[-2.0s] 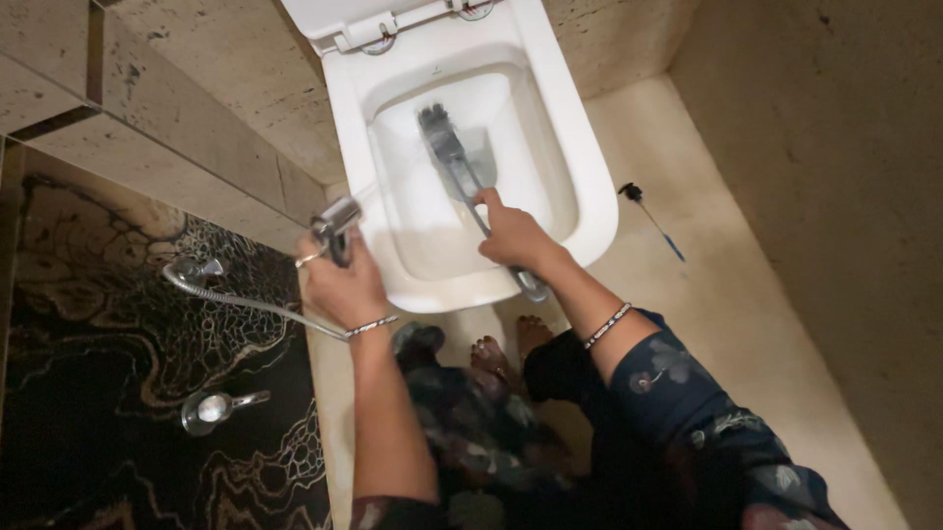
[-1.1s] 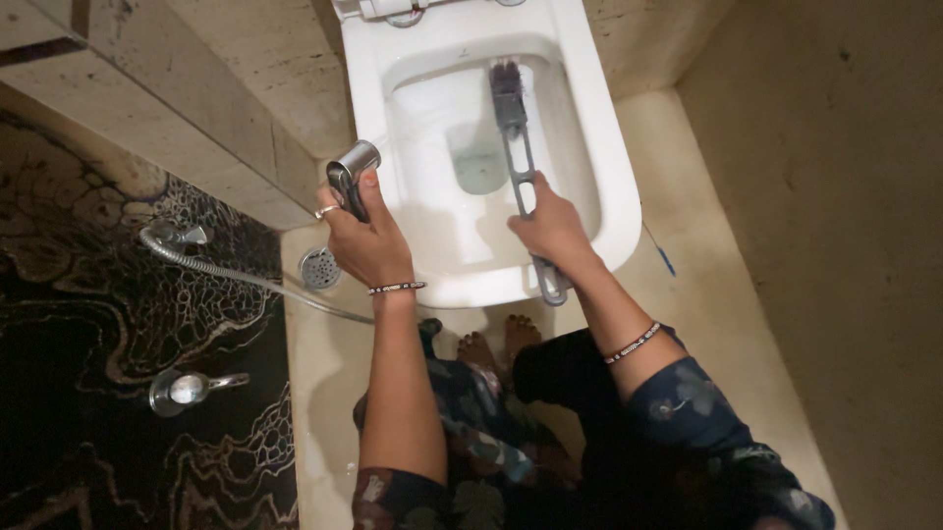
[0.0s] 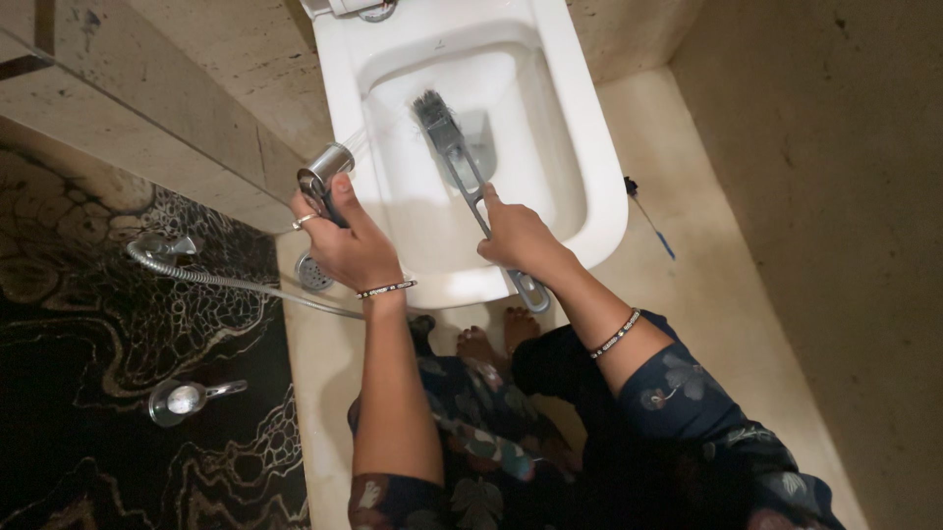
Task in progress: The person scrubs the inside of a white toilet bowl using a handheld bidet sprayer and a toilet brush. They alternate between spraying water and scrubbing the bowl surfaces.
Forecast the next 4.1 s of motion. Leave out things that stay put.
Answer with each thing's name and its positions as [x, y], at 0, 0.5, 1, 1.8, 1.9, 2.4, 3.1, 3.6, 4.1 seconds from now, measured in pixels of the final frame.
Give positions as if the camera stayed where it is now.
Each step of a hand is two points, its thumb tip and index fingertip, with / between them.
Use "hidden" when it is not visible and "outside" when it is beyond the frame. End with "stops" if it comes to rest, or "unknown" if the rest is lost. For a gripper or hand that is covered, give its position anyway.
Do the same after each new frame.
chrome handheld bidet sprayer: [321, 183] [318, 183] [314, 186] [313, 187] [310, 186] [304, 189] [396, 203] [435, 220] [443, 220]
left hand: [337, 181]/[324, 183] [333, 181]/[319, 187] [329, 182]/[321, 190] [328, 182]/[319, 191] [325, 185]/[320, 191] [319, 185]/[314, 198] [409, 196]/[385, 202] [452, 218]/[425, 216] [459, 220]/[431, 218]
right hand: [493, 248]/[495, 182] [494, 249]/[495, 181] [494, 250]/[497, 182] [494, 249]/[496, 182] [494, 249]/[497, 182] [493, 249]/[495, 182] [487, 244]/[487, 185] [480, 243]/[485, 186] [475, 248]/[480, 194]

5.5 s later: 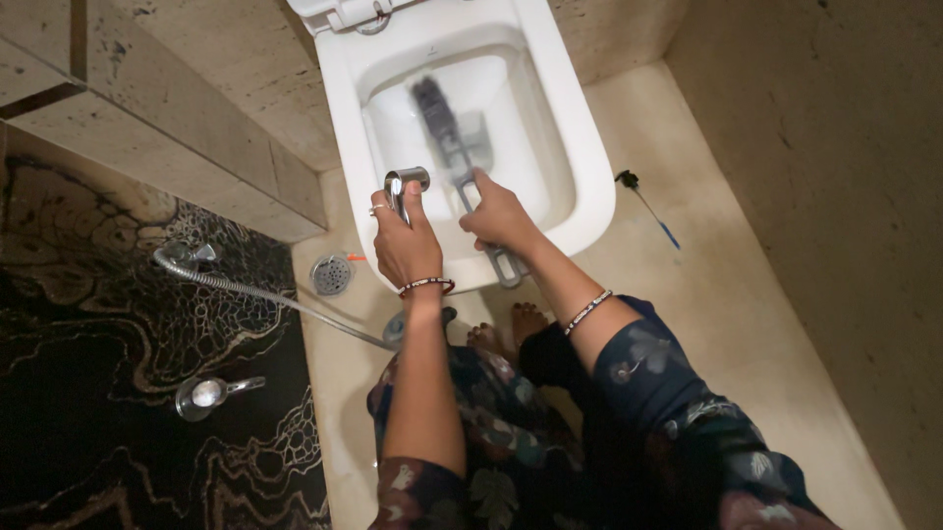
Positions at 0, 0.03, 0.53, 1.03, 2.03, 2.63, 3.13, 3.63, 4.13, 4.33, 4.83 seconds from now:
chrome handheld bidet sprayer: [399, 191] [398, 191] [397, 188] [394, 188] [368, 190] [352, 185] [342, 189] [347, 186] stops
grey toilet brush: [463, 177] [461, 175] [451, 187] [460, 177] [457, 179] [473, 169] [465, 173] [460, 175] [488, 163] [475, 175] [472, 175]
left hand: [410, 185]/[394, 193] [409, 184]/[393, 193] [407, 182]/[388, 188] [406, 182]/[392, 196] [379, 187]/[365, 193] [371, 186]/[350, 191] [361, 189]/[334, 192] [364, 188]/[343, 190] [366, 185]/[347, 191] [364, 186]/[350, 193] [367, 188]/[354, 196]
right hand: [465, 224]/[475, 170] [466, 220]/[479, 166] [461, 233]/[464, 178] [462, 223]/[475, 171] [458, 225]/[471, 171] [465, 215]/[489, 166] [461, 221]/[478, 169] [455, 222]/[477, 168] [467, 206]/[506, 166] [465, 217]/[490, 168] [462, 217]/[485, 170]

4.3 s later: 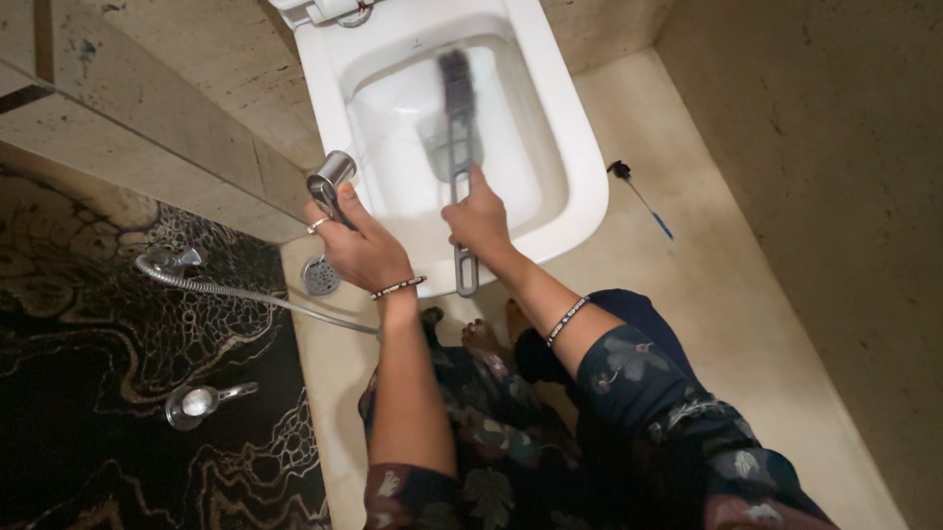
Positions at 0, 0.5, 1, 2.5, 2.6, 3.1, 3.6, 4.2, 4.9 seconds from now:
chrome handheld bidet sprayer: [327, 185] [330, 185] [330, 182] [342, 177] [343, 176] stops
grey toilet brush: [460, 169] [457, 169] [445, 169] [453, 180] [458, 181] [467, 185] stops
left hand: [343, 185]/[330, 194] [346, 188]/[334, 196] [345, 183]/[328, 184] [351, 175]/[337, 186] [353, 173]/[344, 187] [353, 161]/[336, 173] stops
right hand: [451, 213]/[475, 161] [448, 213]/[471, 164] [441, 214]/[460, 165] [469, 217]/[469, 178] [472, 217]/[471, 178] [474, 212]/[469, 195] [481, 209]/[465, 165] stops

